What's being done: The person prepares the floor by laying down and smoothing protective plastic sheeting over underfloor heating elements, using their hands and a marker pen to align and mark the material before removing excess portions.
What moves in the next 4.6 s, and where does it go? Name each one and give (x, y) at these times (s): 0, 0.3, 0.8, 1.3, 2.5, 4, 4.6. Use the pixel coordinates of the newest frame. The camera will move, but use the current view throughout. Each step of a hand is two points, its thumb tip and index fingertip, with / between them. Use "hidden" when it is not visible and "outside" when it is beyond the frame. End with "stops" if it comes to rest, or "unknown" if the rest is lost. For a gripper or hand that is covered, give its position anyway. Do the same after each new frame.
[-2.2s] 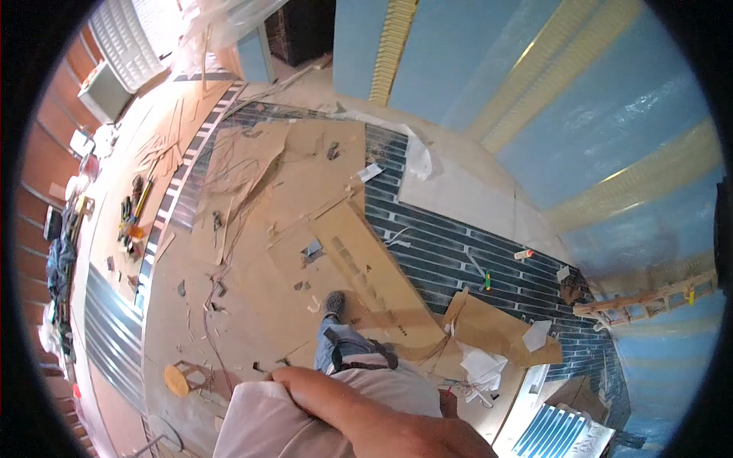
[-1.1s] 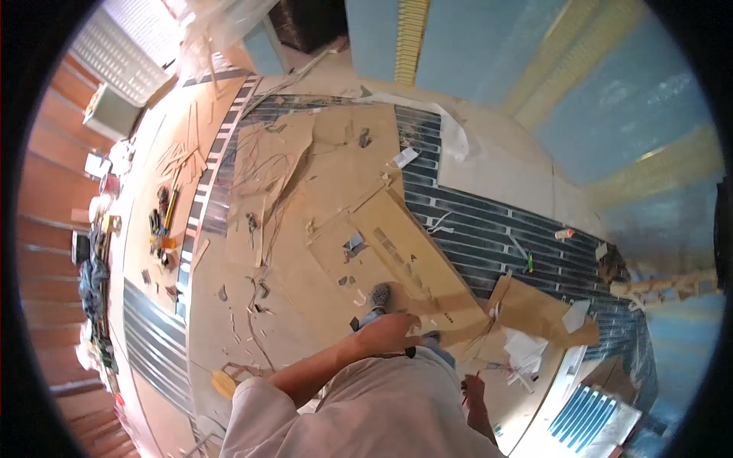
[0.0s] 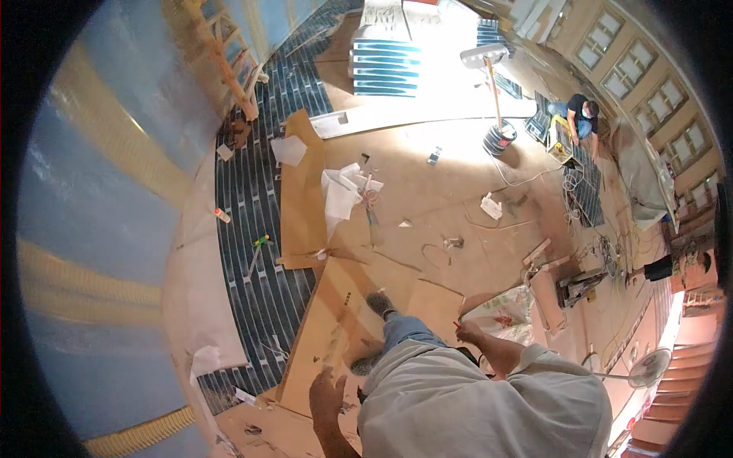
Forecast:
red marker pencil: (457, 325) (423, 289) (481, 288) (491, 357) (528, 299) (527, 272) (524, 291)
left hand: (344, 378)/(330, 371) (365, 373)/(350, 370) (380, 326)/(369, 315) (404, 288)/(395, 280) (512, 191)/(506, 187) (544, 175)/(539, 173) (562, 190)/(558, 191)
right hand: (455, 336)/(458, 336) (426, 299)/(425, 297) (477, 295)/(476, 294) (482, 362)/(483, 364) (524, 295)/(521, 297) (527, 265)/(523, 266) (525, 282)/(521, 285)

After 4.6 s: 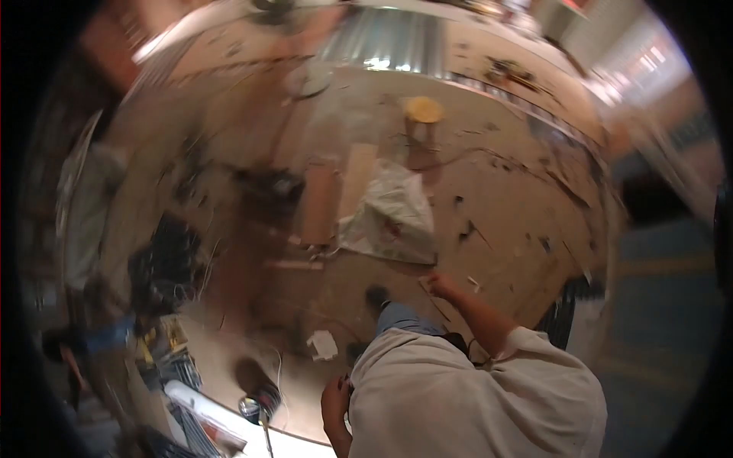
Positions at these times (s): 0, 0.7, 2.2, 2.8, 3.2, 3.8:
red marker pencil: (433, 275) (486, 313) (492, 384) (490, 387) (535, 388) (590, 354)
left hand: (348, 382)/(343, 377) (345, 331)/(338, 324) (473, 289)/(468, 279) (536, 257)/(532, 250) (550, 288)/(544, 282) (588, 274)/(581, 267)
right hand: (428, 285)/(428, 282) (482, 313)/(476, 316) (491, 377)/(490, 375) (490, 383)/(486, 380) (543, 380)/(540, 380) (589, 352)/(587, 350)

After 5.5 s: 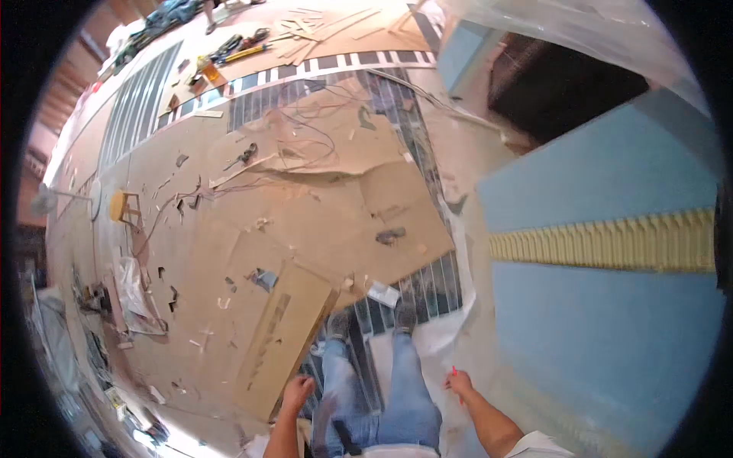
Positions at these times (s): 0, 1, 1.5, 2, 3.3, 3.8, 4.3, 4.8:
red marker pencil: (454, 372) (423, 277) (357, 272) (275, 268) (513, 193) (512, 192) (508, 192) (439, 137)
long printed cardboard sheet: (281, 338) (283, 328) (272, 331) (259, 328) (246, 336) stops
large torn cardboard sheet: (349, 206) (347, 219) (331, 223) (312, 206) (276, 164) stops
left hand: (312, 382)/(313, 385) (310, 325)/(318, 325) (293, 341)/(295, 340) (269, 355)/(271, 349) (377, 261)/(377, 263) (347, 242)/(343, 251) (294, 201)/(294, 207) (221, 104)/(224, 109)
right hand: (448, 374)/(446, 379) (426, 257)/(425, 259) (353, 278)/(355, 269) (266, 274)/(266, 278) (509, 195)/(508, 201) (505, 196)/(503, 201) (497, 192)/(496, 197) (429, 135)/(428, 142)

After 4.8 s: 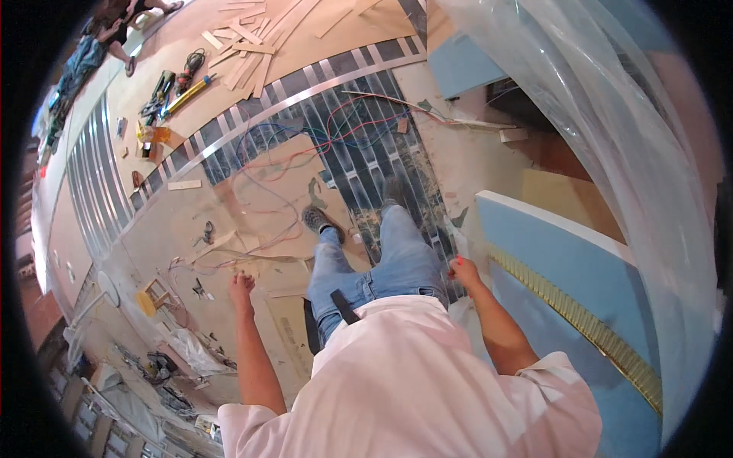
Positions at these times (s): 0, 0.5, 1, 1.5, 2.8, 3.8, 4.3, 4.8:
red marker pencil: (459, 262) (479, 199) (412, 199) (400, 129) (416, 202) (378, 336) (353, 366) (264, 360)
left hand: (242, 273)/(246, 274) (307, 246)/(306, 244) (330, 259)/(310, 258) (357, 230)/(332, 234) (321, 240)/(298, 236) (288, 259)/(284, 257) (332, 244)/(329, 242) (339, 225)/(333, 224)
right hand: (451, 262)/(449, 265) (471, 194)/(467, 198) (412, 200)/(413, 203) (400, 132)/(412, 129) (417, 208)/(419, 209) (374, 331)/(367, 331) (350, 361)/(345, 359) (264, 350)/(262, 351)

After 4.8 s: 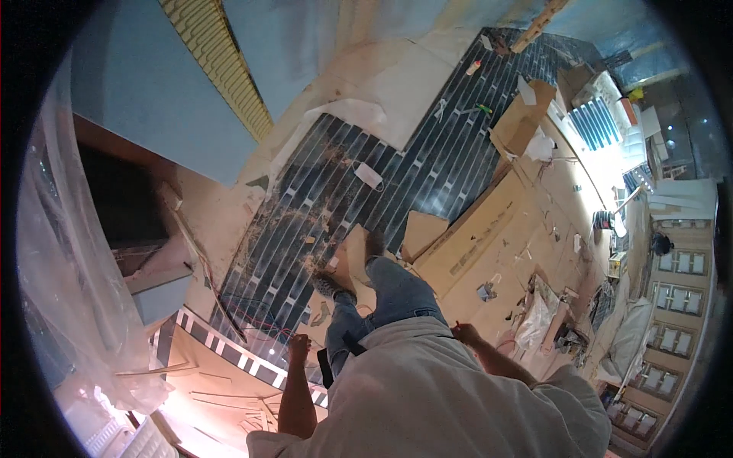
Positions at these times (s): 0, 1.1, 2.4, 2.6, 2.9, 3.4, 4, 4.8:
red marker pencil: (457, 326) (492, 258) (412, 101) (374, 96) (325, 96) (303, 91) (268, 127) (309, 119)
white protective plastic sheet: (401, 92) (401, 92) (401, 92) (401, 92) (401, 92) (401, 92) (401, 92) (361, 121)
left hand: (298, 337)/(302, 339) (349, 242)/(345, 247) (380, 156)/(378, 160) (353, 141)/(350, 145) (320, 123)/(313, 117) stops
right hand: (446, 332)/(448, 332) (488, 258)/(484, 261) (409, 100)/(412, 104) (374, 96)/(376, 97) (327, 97)/(328, 95) (304, 93)/(305, 89) (272, 126)/(270, 124) (310, 117)/(305, 115)

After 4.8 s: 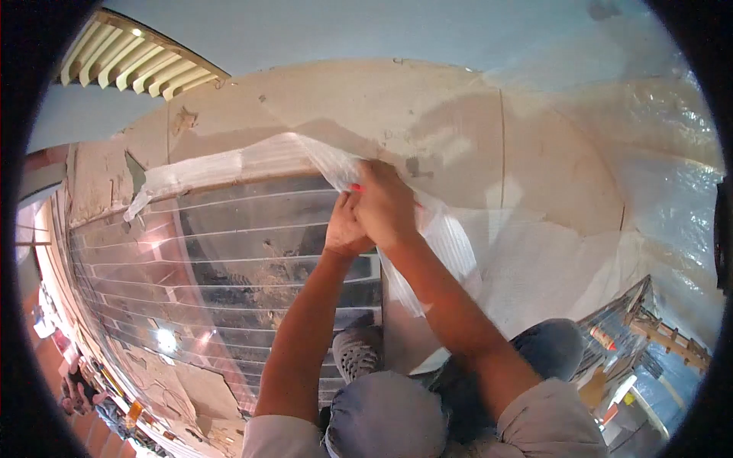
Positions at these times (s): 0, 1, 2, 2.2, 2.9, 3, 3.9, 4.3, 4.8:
red marker pencil: (357, 188) (377, 121) (539, 245) (540, 274) (572, 232) (569, 283) (502, 340) (493, 343) (496, 332)
white protective plastic sheet: (452, 263) (467, 262) (457, 276) (452, 274) (478, 277) (479, 274) (463, 259) (476, 252) (483, 261)
left hand: (381, 219)/(383, 197) (376, 208)/(376, 205) (360, 201)/(368, 193) (355, 199)/(363, 187) (430, 206)/(430, 211) (454, 173)/(456, 176) (395, 202)/(403, 179) (431, 269)/(432, 247) (403, 259)/(401, 250)
right hand: (367, 185)/(364, 163) (368, 130)/(362, 129) (533, 243)/(535, 235) (530, 268)/(533, 263) (576, 243)/(574, 233) (573, 286)/(573, 276) (503, 348)/(502, 339) (497, 345)/(496, 337) (499, 335)/(496, 326)

